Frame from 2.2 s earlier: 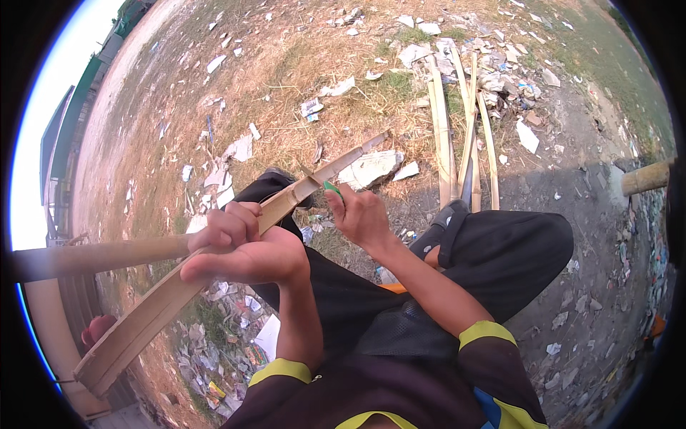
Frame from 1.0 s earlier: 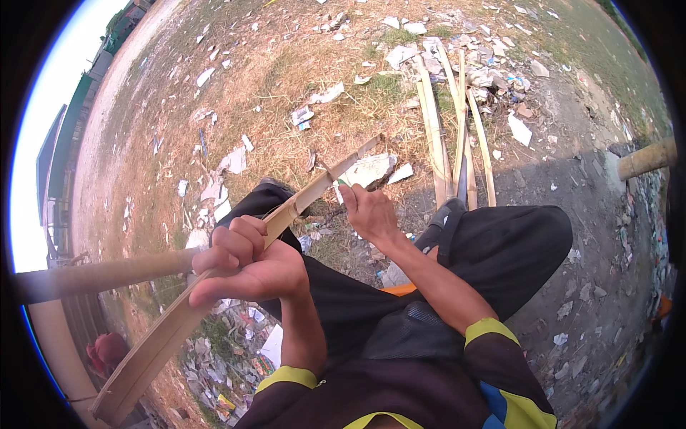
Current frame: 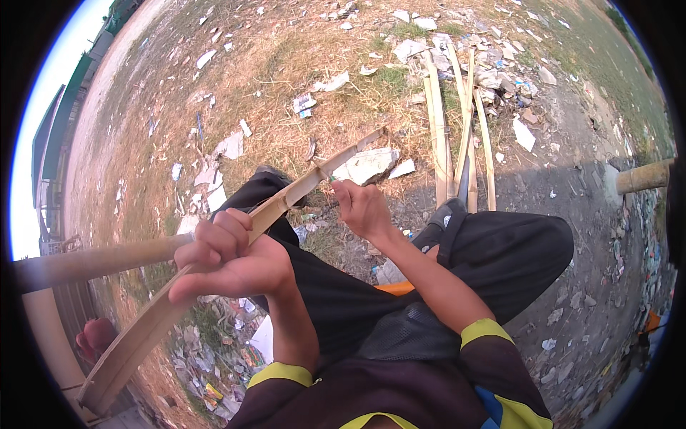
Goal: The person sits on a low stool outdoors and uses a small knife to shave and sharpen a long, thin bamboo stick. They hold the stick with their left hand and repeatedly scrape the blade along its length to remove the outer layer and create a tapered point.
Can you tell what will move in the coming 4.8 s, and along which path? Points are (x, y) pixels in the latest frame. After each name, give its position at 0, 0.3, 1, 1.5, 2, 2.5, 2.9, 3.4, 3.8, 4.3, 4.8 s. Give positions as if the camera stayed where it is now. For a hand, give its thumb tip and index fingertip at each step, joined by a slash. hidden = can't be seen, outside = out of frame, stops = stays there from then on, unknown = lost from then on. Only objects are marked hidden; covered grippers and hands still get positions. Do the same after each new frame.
long split bamboo stick: (259, 221) (265, 222) (273, 224) (270, 218) (247, 219) (258, 217) (280, 214) (274, 216) (269, 218) (267, 219) (262, 219)
small green-handled knife: (328, 179) (335, 178) (365, 153) (305, 197) (291, 190) (316, 186) (345, 178) (334, 186) (344, 176) (363, 160) (372, 153)
left hand: (171, 301)/(212, 258) (177, 310)/(218, 266) (186, 315)/(225, 268) (181, 305)/(223, 254) (158, 281)/(202, 248) (172, 303)/(221, 252) (181, 329)/(230, 265) (180, 329)/(226, 270) stops
right hand: (339, 180)/(348, 196) (343, 180)/(351, 196) (373, 159)/(381, 176) (316, 207)/(333, 226) (305, 202)/(323, 213) (334, 194)/(342, 210) (351, 183)/(358, 201) (343, 190)/(355, 211) (350, 183)/(355, 201) (365, 164)/(374, 183) (375, 162)/(385, 180)

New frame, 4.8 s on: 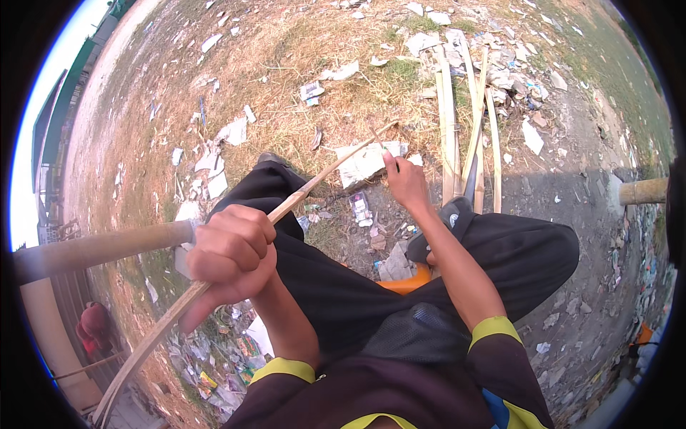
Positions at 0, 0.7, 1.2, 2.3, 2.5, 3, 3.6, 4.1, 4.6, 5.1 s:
long split bamboo stick: (273, 217) (278, 222) (274, 223) (267, 217) (253, 220) (277, 219) (294, 221) (291, 217) (285, 208) (272, 212)
small green-handled knife: (383, 147) (336, 192) (362, 157) (322, 193) (311, 192) (348, 169) (341, 186) (350, 179) (355, 164) (381, 155)
left hand: (184, 333)/(230, 273) (193, 340)/(240, 281) (183, 336)/(234, 280) (174, 324)/(220, 270) (165, 313)/(210, 266) (182, 326)/(240, 269) (197, 341)/(252, 280) (189, 340)/(248, 279) (178, 329)/(238, 269) (172, 320)/(229, 266)
right hand: (386, 157)/(394, 175) (345, 198)/(356, 216) (364, 163)/(372, 188) (329, 200)/(343, 221) (323, 203)/(342, 218) (365, 186)/(364, 206) (348, 197)/(358, 216) (360, 186)/(367, 207) (365, 170)/(367, 193) (386, 163)/(391, 184)

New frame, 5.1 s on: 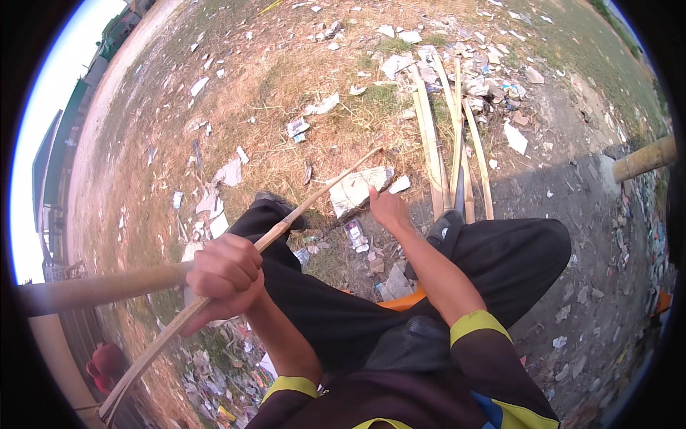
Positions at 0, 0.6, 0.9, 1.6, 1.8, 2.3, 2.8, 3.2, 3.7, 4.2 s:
long split bamboo stick: (260, 246) (245, 241) (235, 246) (228, 249) (230, 247) (237, 242) (236, 239) (250, 235) (242, 236) (221, 218)
small green-handled knife: (367, 182) (288, 219) (287, 215) (281, 219) (297, 207) (308, 202) (311, 196) (328, 187) (335, 178) (389, 163)
left hand: (183, 340)/(228, 294) (170, 316)/(214, 280) (166, 311)/(206, 276) (168, 308)/(207, 275) (168, 307)/(209, 275) (165, 304)/(207, 271) (165, 302)/(207, 268) (168, 305)/(213, 268) (165, 301)/(213, 263) (154, 268)/(203, 240)
right hand: (371, 189)/(380, 208) (299, 225)/(317, 245) (298, 222)/(319, 237) (291, 229)/(313, 241) (306, 215)/(328, 229) (309, 211)/(329, 226) (323, 204)/(344, 219) (335, 194)/(352, 209) (343, 187)/(360, 205) (390, 171)/(387, 185)

